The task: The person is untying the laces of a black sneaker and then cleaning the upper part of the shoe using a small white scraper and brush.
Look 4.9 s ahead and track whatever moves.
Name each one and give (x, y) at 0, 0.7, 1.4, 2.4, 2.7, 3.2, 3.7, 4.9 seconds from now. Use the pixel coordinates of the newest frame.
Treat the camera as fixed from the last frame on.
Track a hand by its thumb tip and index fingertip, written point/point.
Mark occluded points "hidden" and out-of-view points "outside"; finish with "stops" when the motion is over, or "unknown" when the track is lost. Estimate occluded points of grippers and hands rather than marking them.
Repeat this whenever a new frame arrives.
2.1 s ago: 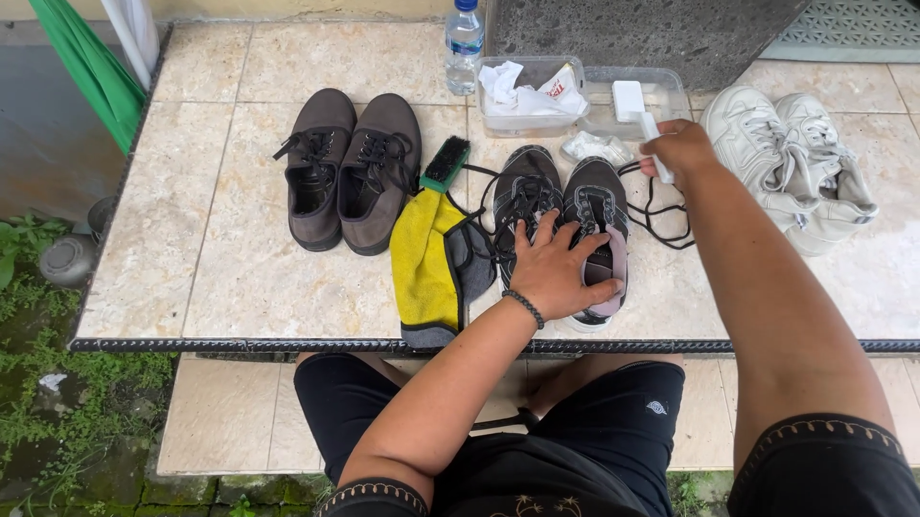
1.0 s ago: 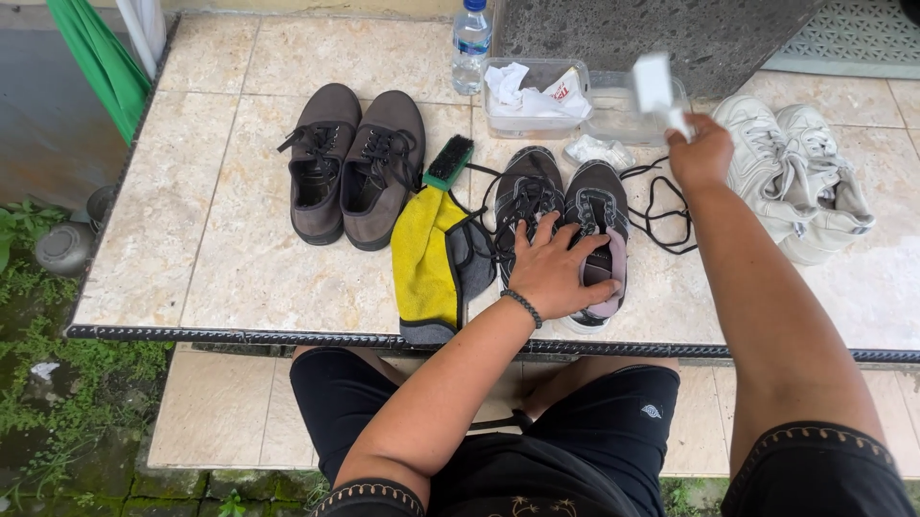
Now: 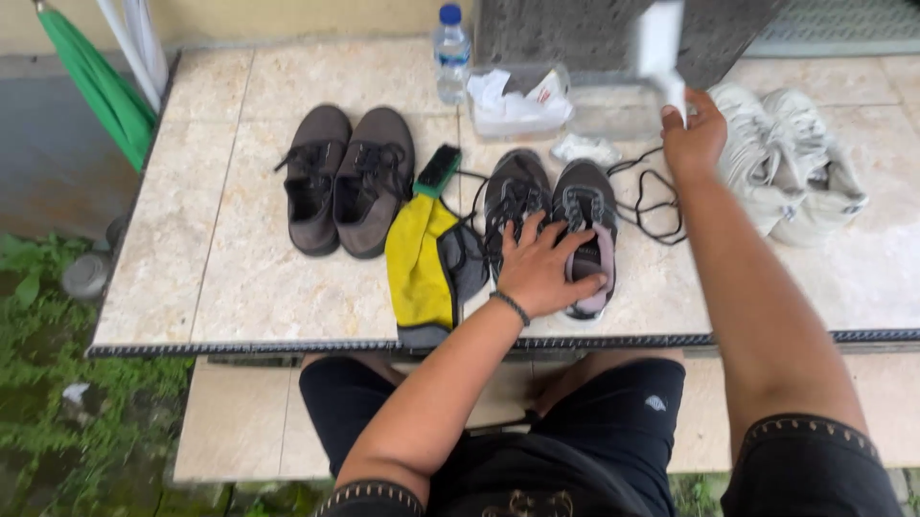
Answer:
white long-handled scrub brush: (667, 75) (656, 195) (637, 190) (649, 204) (657, 185) (663, 197) (652, 196) (635, 182)
black sneaker with white sole and pink lining: (585, 237) (587, 261) stops
left hand: (603, 280)/(593, 235) (575, 281)/(585, 240) (593, 275)/(586, 255) stops
right hand: (670, 106)/(679, 94) (679, 213)/(673, 209) (650, 206)/(644, 182) (661, 230)/(655, 210) (670, 216)/(668, 185) (676, 222)/(675, 193) (663, 217)/(662, 193) (645, 197)/(641, 177)

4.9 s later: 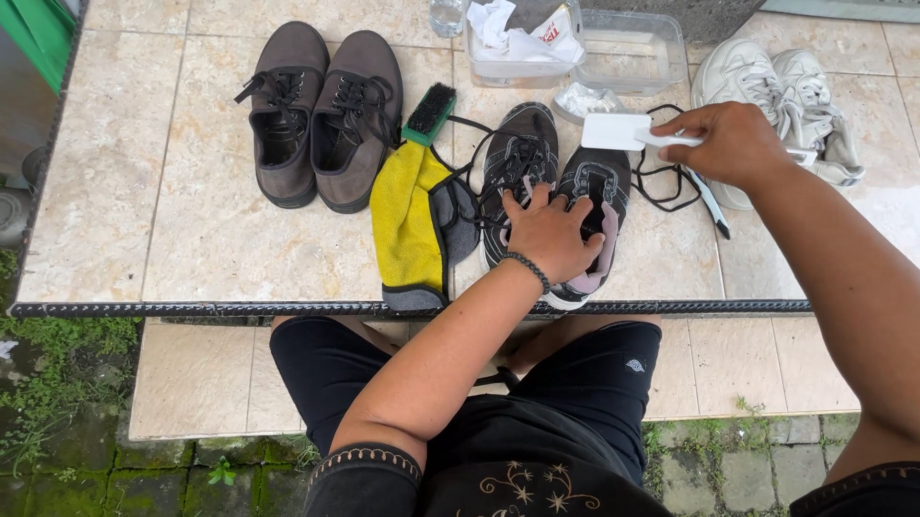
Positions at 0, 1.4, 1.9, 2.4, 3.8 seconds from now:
white long-handled scrub brush: (651, 136) (646, 161) (662, 145) (661, 157) (656, 164)
right hand: (662, 154)/(658, 132) (639, 169)/(639, 157) (651, 149)/(660, 138) (650, 164)/(661, 149) (644, 167)/(652, 160)

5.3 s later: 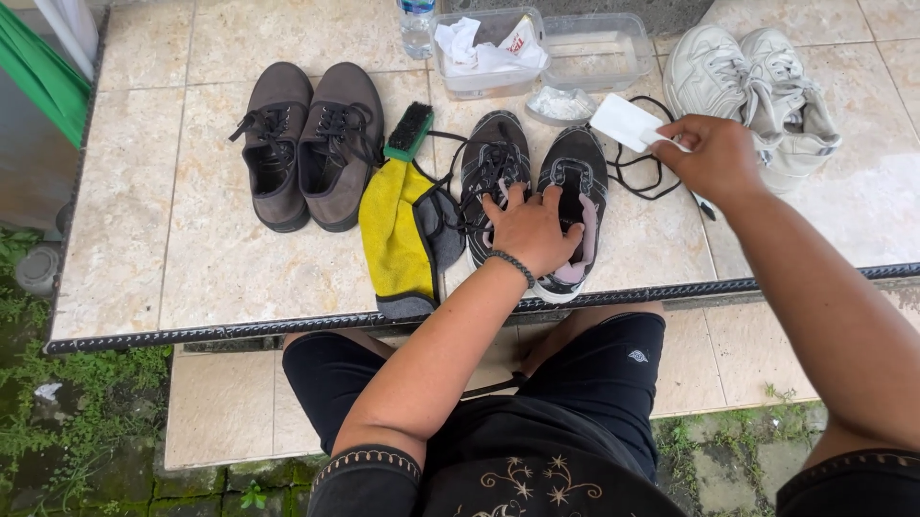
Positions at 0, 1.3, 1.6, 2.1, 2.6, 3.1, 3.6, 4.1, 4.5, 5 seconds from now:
white long-handled scrub brush: (658, 139) (655, 195) (634, 203) (607, 238) (609, 228) (594, 229) (590, 236) (586, 246) (581, 237) (580, 250)
black sneaker with white sole and pink lining: (571, 211) (580, 214) (586, 195) (551, 151) (553, 152) (553, 156) (544, 161) stops
left hand: (575, 226)/(555, 196) (589, 220)/(576, 169) (575, 213)/(562, 184) (541, 187)/(542, 163) (539, 180)/(545, 174) (535, 175)/(544, 159) (539, 178)/(529, 159) (542, 179)/(533, 162) (548, 178)/(539, 169) (539, 179)/(535, 168)
right hand: (660, 151)/(661, 136) (662, 207)/(664, 194) (643, 220)/(643, 202) (614, 251)/(611, 233) (621, 245)/(615, 219) (598, 251)/(598, 216) (590, 258)/(596, 236) (581, 267)/(592, 245) (578, 257)/(587, 238) (576, 270)/(585, 252)

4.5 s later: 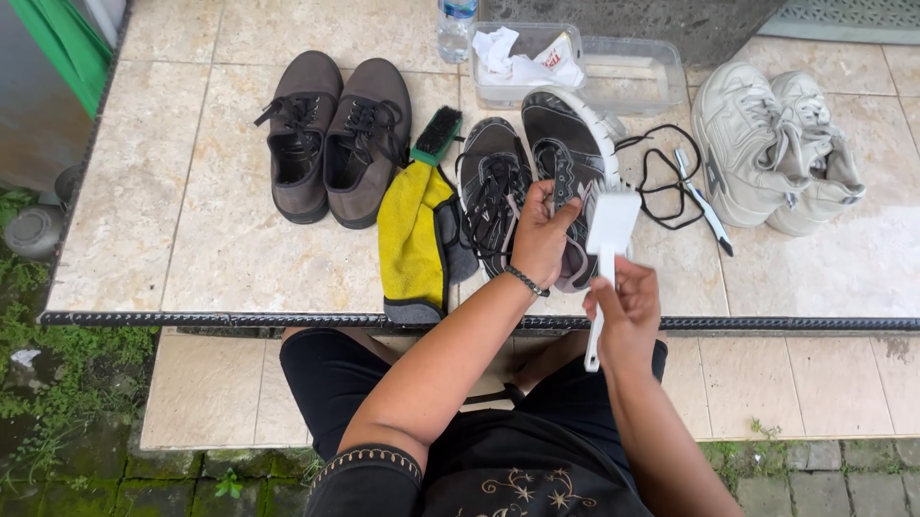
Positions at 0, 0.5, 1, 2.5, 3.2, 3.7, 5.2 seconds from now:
white long-handled scrub brush: (607, 261) (603, 274) (626, 283) (644, 253) (663, 247) (666, 244) (657, 249)
black sneaker with white sole and pink lining: (572, 184) (576, 185) (595, 185) stops
left hand: (578, 199)/(569, 188) (566, 198)/(563, 187) (577, 192)/(583, 175) (579, 202)/(584, 177) (576, 199)/(582, 172) (578, 201)/(587, 173) (575, 195)/(579, 169)
right hand: (602, 280)/(613, 262) (598, 294)/(609, 276) (625, 298)/(635, 281) (651, 259)/(651, 239) (660, 254)/(664, 234) (667, 256)/(665, 232) (653, 264)/(652, 241)

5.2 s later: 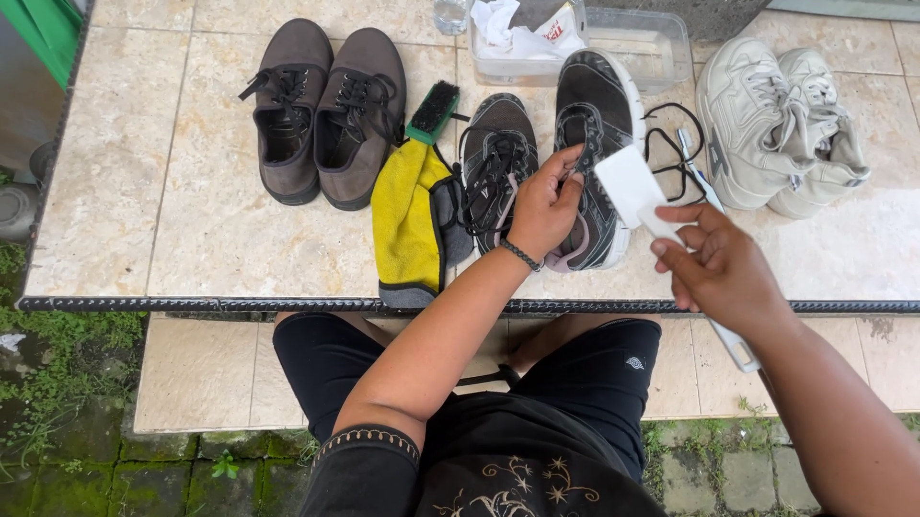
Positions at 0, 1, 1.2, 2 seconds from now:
white long-handled scrub brush: (661, 233) (655, 270) (669, 258) (664, 263)
right hand: (657, 248)/(656, 224) (656, 286)/(650, 259) (672, 276)/(668, 248) (665, 281)/(661, 253)

